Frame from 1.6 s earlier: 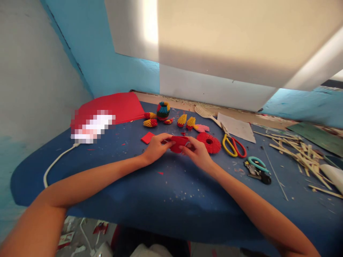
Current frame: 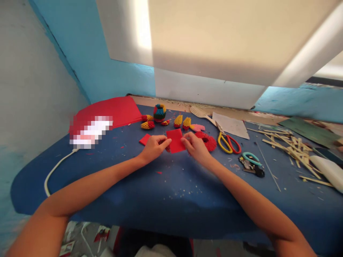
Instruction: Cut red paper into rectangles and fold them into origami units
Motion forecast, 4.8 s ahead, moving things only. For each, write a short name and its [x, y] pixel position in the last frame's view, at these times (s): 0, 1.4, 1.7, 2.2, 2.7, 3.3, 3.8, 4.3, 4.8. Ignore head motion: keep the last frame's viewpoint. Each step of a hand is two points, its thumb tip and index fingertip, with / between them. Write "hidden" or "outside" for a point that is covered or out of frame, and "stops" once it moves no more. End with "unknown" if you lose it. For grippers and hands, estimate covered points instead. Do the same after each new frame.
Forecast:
scissors with red and yellow handles: [222, 133] [179, 151] [179, 148] [182, 143] [181, 142] [181, 143] [183, 141] [180, 143] [180, 143]
folded red paper: [175, 141] [154, 116] [155, 117] [163, 126] [161, 125] [167, 131] [154, 118] [173, 137] [169, 149]
left hand: [172, 139]/[170, 148] [150, 120]/[151, 123] [152, 120]/[152, 124] [158, 128]/[157, 134] [156, 128]/[157, 136] [161, 133]/[161, 140] [151, 121]/[150, 130] [169, 144]/[167, 146] [160, 150]/[161, 152]
right hand: [186, 136]/[186, 140] [210, 152]/[174, 172] [208, 149]/[177, 172] [212, 152]/[174, 160] [205, 147]/[180, 159] [196, 144]/[180, 162] [184, 148]/[194, 150] [182, 143]/[182, 143] [176, 152]/[175, 152]

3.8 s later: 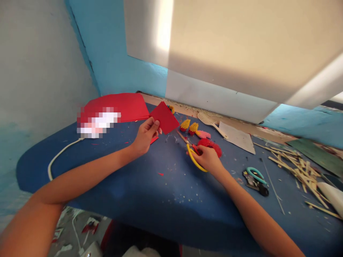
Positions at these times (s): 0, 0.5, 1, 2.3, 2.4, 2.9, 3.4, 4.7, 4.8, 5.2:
scissors with red and yellow handles: [189, 145] [186, 147] [186, 147] [186, 147] [186, 147] [186, 147] [186, 147] [210, 138] [204, 140] [188, 152]
folded red paper: [165, 118] [181, 140] [173, 151] [178, 151] [178, 152] [177, 156] [177, 155] [164, 120] stops
left hand: [162, 121]/[158, 129] [175, 146]/[173, 149] [165, 150]/[165, 153] [175, 155]/[172, 156] [174, 155]/[171, 157] [172, 158]/[169, 160] [176, 153]/[166, 157] [161, 121]/[154, 128] [160, 120]/[154, 128] [163, 120]/[158, 128]
right hand: [189, 153]/[198, 156] [189, 148]/[188, 147] [180, 155]/[179, 155] [179, 157]/[180, 152] [179, 156]/[179, 150] [179, 158]/[177, 158] [182, 150]/[180, 159] [200, 148]/[200, 148] [210, 150]/[195, 153] [219, 156]/[178, 173]

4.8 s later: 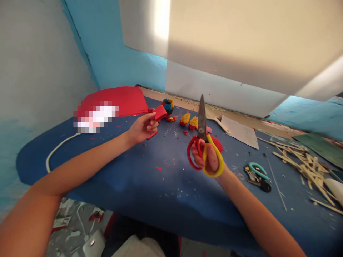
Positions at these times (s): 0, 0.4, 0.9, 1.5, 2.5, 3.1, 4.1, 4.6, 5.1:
scissors with red and yellow handles: [202, 133] [184, 147] [184, 145] [186, 145] [229, 123] [224, 143] stops
folded red paper: [160, 113] [161, 112] [165, 117] [171, 128] [165, 120] [166, 147] [163, 141] [163, 143] [163, 139]
left hand: [157, 113]/[151, 121] [159, 113]/[155, 122] [161, 120]/[159, 128] [167, 131]/[163, 141] [161, 122]/[161, 131] [165, 143]/[161, 147] [162, 133]/[159, 135] [163, 132]/[163, 133] [175, 153]/[173, 156]
right hand: [208, 144]/[193, 148] [217, 150]/[174, 168] [212, 157]/[174, 162] [224, 151]/[180, 166] [226, 130]/[220, 136] [227, 147]/[233, 150] [207, 140]/[210, 134] [204, 138]/[205, 130] [180, 160]/[176, 159]

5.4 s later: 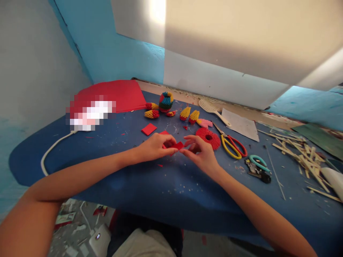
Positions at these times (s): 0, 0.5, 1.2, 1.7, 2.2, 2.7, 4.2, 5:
small red paper rectangle: [178, 146] [179, 147] [180, 150] [182, 147] [174, 154] [177, 153] [179, 156] [180, 156]
left hand: [178, 151]/[178, 148] [179, 151]/[178, 149] [179, 153]/[178, 158] [182, 163]/[182, 148] [177, 145]/[177, 146] [176, 152]/[177, 153] [176, 158]/[175, 158] [180, 165]/[176, 164]
right hand: [181, 151]/[182, 142] [180, 148]/[180, 147] [180, 150]/[181, 149] [185, 146]/[190, 136] [179, 160]/[174, 158] [180, 154]/[178, 154] [183, 158]/[179, 159] [179, 165]/[180, 159]

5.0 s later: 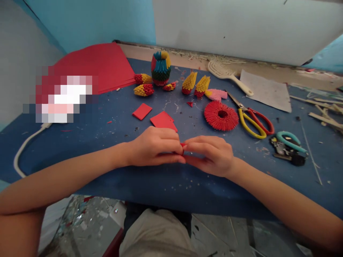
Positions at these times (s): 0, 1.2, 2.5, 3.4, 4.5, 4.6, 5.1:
small red paper rectangle: [183, 146] [181, 142] [181, 141] [179, 139] [180, 136] [180, 136] [181, 142]
left hand: [185, 160]/[179, 157] [177, 142]/[179, 150] [179, 139]/[181, 147] [179, 141]/[180, 151] [178, 143]/[173, 153] [178, 143]/[174, 153] [179, 150]/[179, 157]
right hand: [183, 159]/[184, 152] [190, 143]/[184, 143] [185, 141]/[185, 133] [188, 147]/[179, 147] [184, 138]/[186, 136] [184, 138]/[192, 132] [181, 144]/[180, 145]

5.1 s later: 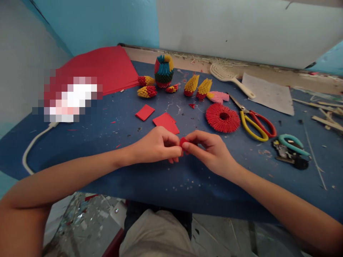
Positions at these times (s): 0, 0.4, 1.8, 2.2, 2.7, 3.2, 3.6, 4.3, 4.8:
small red paper rectangle: [183, 143] [190, 144] [186, 147] [187, 149] [185, 149] [185, 153] [184, 155] [183, 145] [179, 134]
left hand: [181, 151]/[181, 157] [187, 141]/[185, 145] [184, 149]/[182, 151] [181, 148]/[175, 155] [180, 149]/[173, 156] [180, 151]/[174, 155] [180, 152]/[174, 157] [179, 144]/[180, 150] [178, 133]/[182, 139]
right hand: [183, 145]/[182, 145] [192, 146]/[192, 137] [187, 144]/[186, 145] [190, 147]/[184, 146] [188, 148]/[183, 148] [185, 150]/[183, 152] [184, 151]/[185, 152] [185, 143]/[184, 143] [183, 147]/[179, 135]

